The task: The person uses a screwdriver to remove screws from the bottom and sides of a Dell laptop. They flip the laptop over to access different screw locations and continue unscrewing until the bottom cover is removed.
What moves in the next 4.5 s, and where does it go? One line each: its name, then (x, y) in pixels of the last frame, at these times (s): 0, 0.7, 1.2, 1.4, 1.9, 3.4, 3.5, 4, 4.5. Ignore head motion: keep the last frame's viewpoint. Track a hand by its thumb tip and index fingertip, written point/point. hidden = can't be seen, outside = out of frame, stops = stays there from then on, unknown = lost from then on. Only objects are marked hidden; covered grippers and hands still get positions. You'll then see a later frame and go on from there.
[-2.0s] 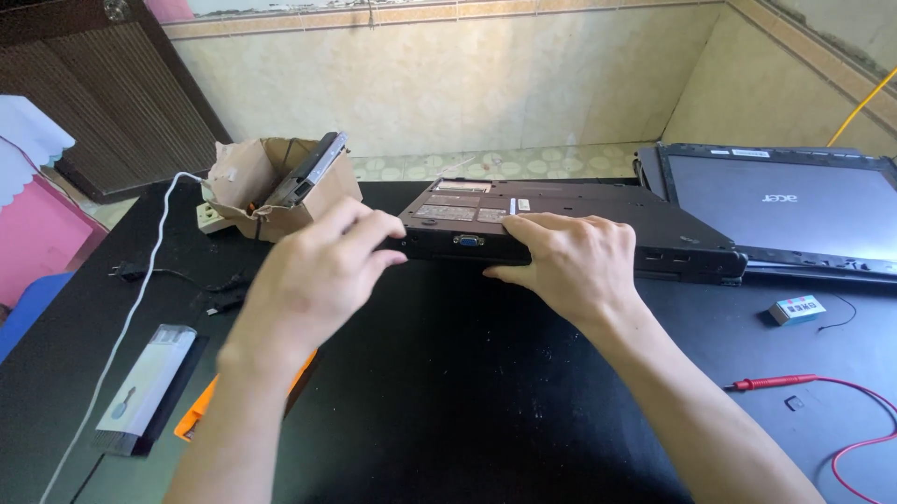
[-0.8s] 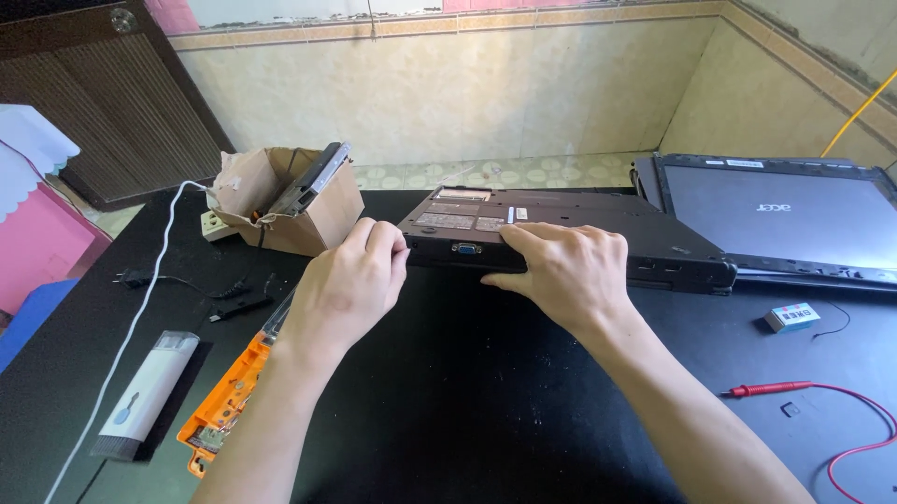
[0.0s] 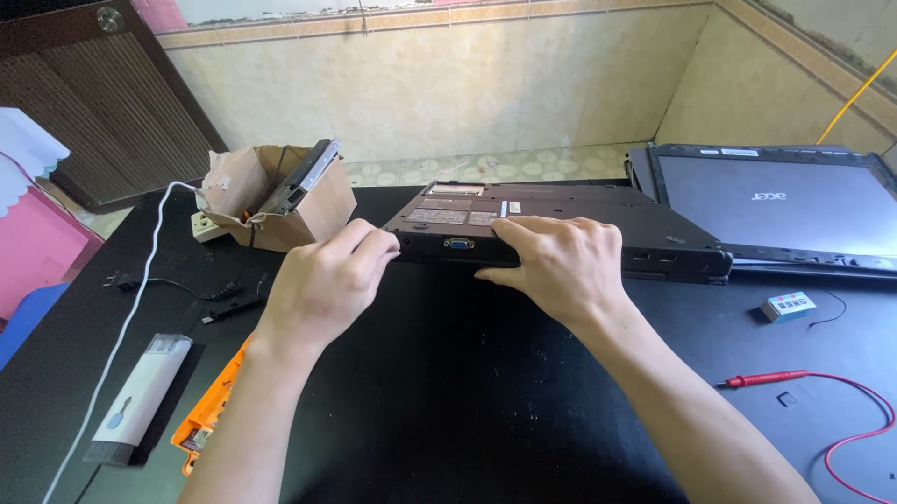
black Dell laptop: (552, 224) (556, 223) (569, 218) stops
blue-handled screwdriver: hidden (352, 244) (341, 270) (354, 279) (376, 268) (366, 272) (367, 273) (357, 283) (370, 285)
left hand: (391, 248)/(389, 247) (366, 245)/(360, 236) (371, 296)/(336, 318) (391, 293)/(365, 314) (410, 293)/(389, 277) (394, 276)/(354, 281) (395, 276)/(357, 280) (419, 283)/(388, 300) (378, 290)/(362, 310)
right hand: (491, 272)/(499, 229) (491, 273)/(505, 230) (497, 267)/(523, 221) (496, 267)/(522, 219) (493, 272)/(525, 224) (499, 269)/(521, 210) stops

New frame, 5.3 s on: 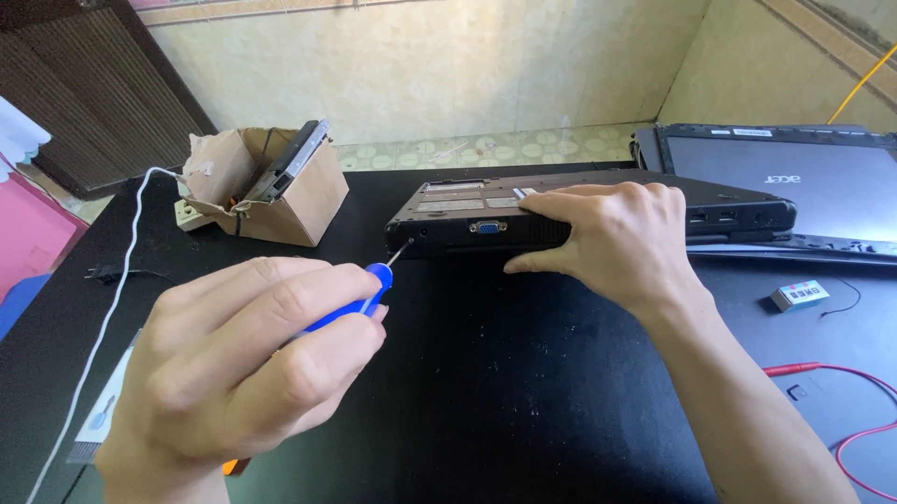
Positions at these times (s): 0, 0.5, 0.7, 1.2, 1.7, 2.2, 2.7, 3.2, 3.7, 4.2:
blue-handled screwdriver: (362, 294) (357, 302) (354, 300) (359, 294) (342, 262) (322, 248) (284, 250) (317, 245) (343, 241) (364, 238)
left hand: (372, 295)/(361, 330) (413, 305)/(354, 306) (417, 305)/(356, 286) (395, 296)/(350, 287) (378, 285)/(358, 265) (359, 257)/(288, 212) (322, 233)/(254, 215) (409, 245)/(394, 240) (412, 237)/(390, 243) (380, 229)/(392, 247)

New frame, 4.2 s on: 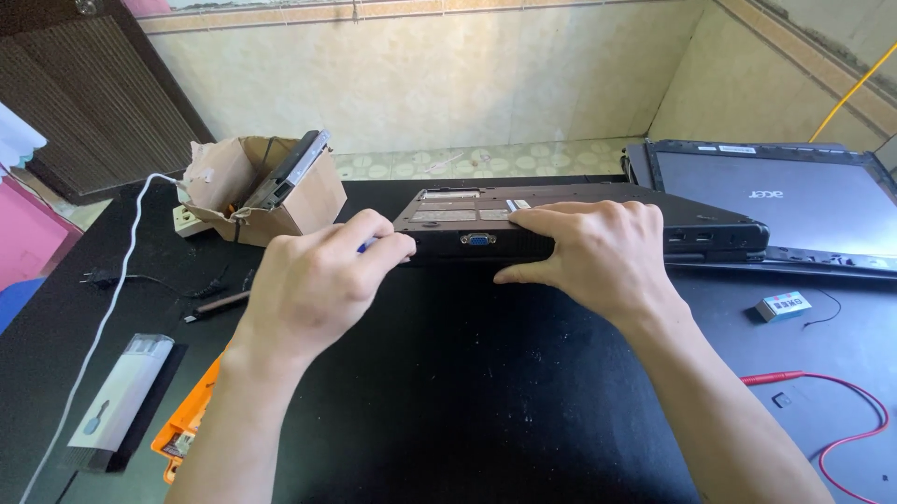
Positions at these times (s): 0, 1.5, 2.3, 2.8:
black Dell laptop: (568, 220) (516, 276) (523, 270) (482, 288)
blue-handled screwdriver: (366, 245) (235, 297) (211, 360) (193, 406)
left hand: (382, 237)/(393, 254) (239, 314)/(246, 313) (400, 313)/(372, 310) (365, 302)/(327, 325)
right hand: (494, 274)/(519, 216) (465, 330)/(449, 313) (654, 298)/(653, 272) (554, 423)/(567, 331)

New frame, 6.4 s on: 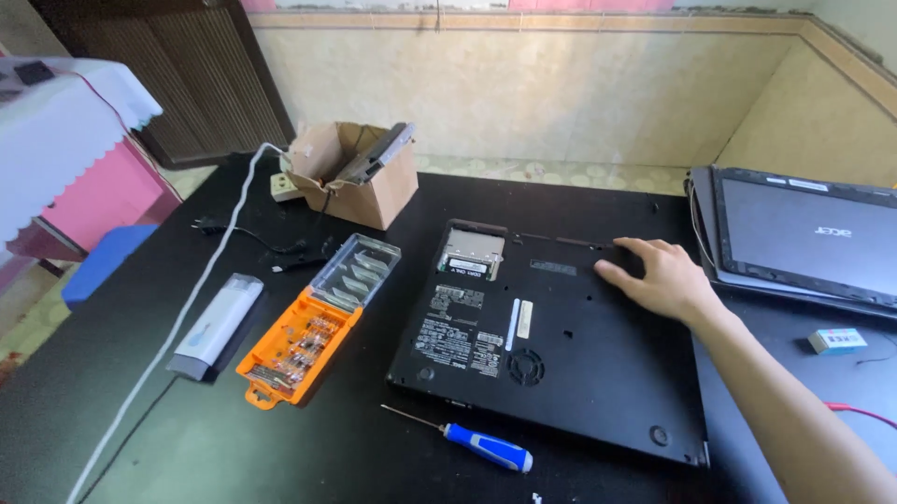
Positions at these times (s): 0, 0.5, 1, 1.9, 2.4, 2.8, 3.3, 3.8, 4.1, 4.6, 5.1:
black Dell laptop: (554, 336) (546, 346) (543, 337) (547, 312) (599, 270) (576, 247) (564, 238) (558, 219) (548, 232) stops
blue-handled screwdriver: (476, 444) (476, 444) (477, 442) (365, 331) (397, 262) (386, 221) (501, 301) (472, 333) (690, 306) (760, 304) (746, 324)
right hand: (599, 266)/(616, 244) (684, 306)/(652, 273) (687, 370)/(649, 276) (682, 354)/(644, 288) (832, 301)/(718, 285) (673, 322)/(734, 270) (621, 315)/(694, 261) (639, 294)/(685, 247) (637, 317)/(670, 269) (628, 309)/(674, 267) (627, 315)/(671, 271)

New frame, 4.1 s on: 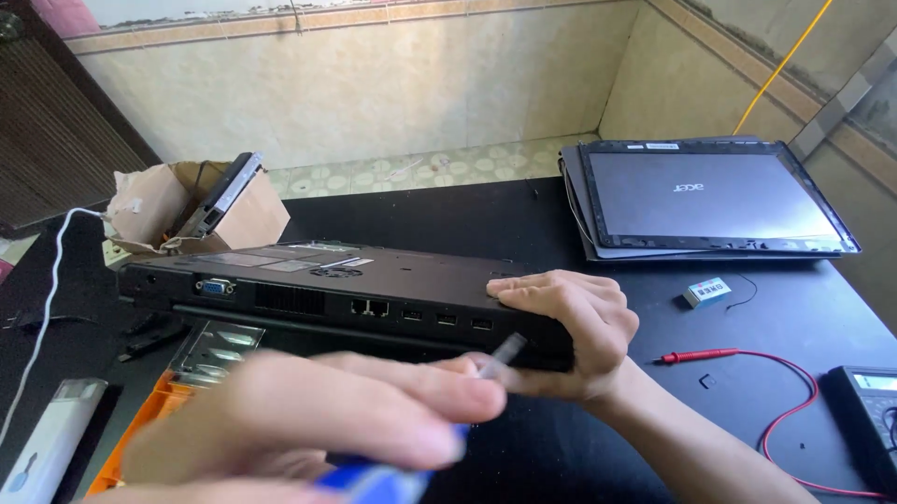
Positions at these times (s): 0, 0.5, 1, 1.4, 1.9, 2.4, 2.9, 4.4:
black Dell laptop: (357, 290) (361, 289) (361, 292) (360, 293) (371, 250) (364, 215) (365, 208) (357, 207)
blue-handled screwdriver: (406, 469) (466, 471) (474, 477) (493, 463) (548, 315) (477, 273) (484, 258) (455, 242)
left hand: (211, 454)/(313, 446) outside/(483, 485) outside/(502, 496) outside (512, 361)/(668, 398) (555, 295)/(472, 277) (539, 286)/(567, 264) (476, 267)/(476, 175)
right hand: (474, 368)/(505, 300) (469, 355)/(509, 295) (469, 363)/(508, 300) (468, 358)/(507, 300) (509, 239)/(497, 230) (483, 241)/(488, 215) (491, 236)/(493, 221) (457, 247)/(494, 216)

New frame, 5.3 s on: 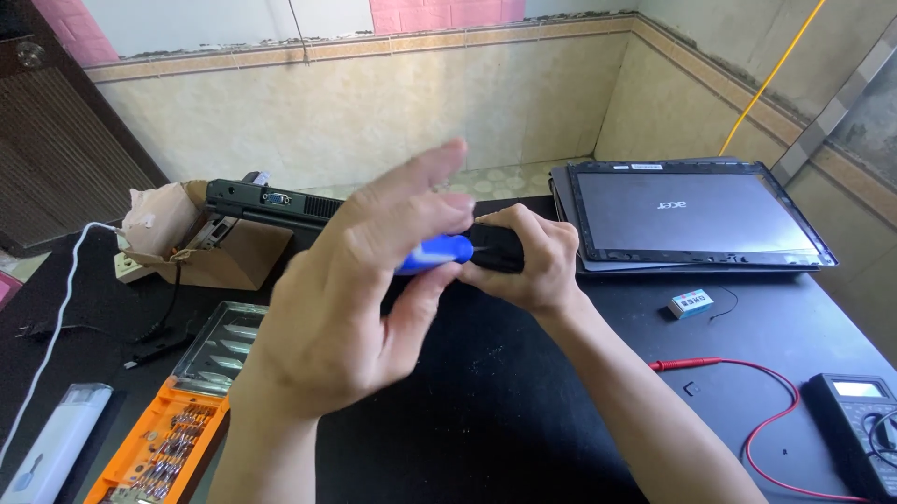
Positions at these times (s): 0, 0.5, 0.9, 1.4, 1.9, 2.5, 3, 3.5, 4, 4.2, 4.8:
black Dell laptop: (362, 220) (360, 220) (362, 223) (366, 223) (364, 223) (364, 222) (363, 223) (401, 233) (409, 228) (466, 227) (483, 238)
blue-handled screwdriver: (436, 253) (434, 250) (429, 246) (426, 247) (441, 254) (429, 259) (428, 253) (342, 246) (78, 284) (54, 303) (79, 335)
left hand: (455, 265)/(459, 211) (454, 254)/(441, 213) (423, 253)/(438, 188) (423, 254)/(438, 187) (452, 253)/(462, 209) (484, 265)/(443, 206) (463, 270)/(435, 220) (383, 237)/(291, 164) (99, 250)/outside (34, 275)/outside (71, 308)/(36, 286)
right hand: (450, 262)/(485, 226) (447, 261)/(483, 228) (446, 255)/(486, 226) (444, 254)/(486, 228) (449, 269)/(485, 231) (457, 261)/(484, 225) (446, 268)/(485, 230) (445, 264)/(482, 228) (482, 217)/(527, 198) (564, 160)/(607, 168) (593, 165)/(631, 161)

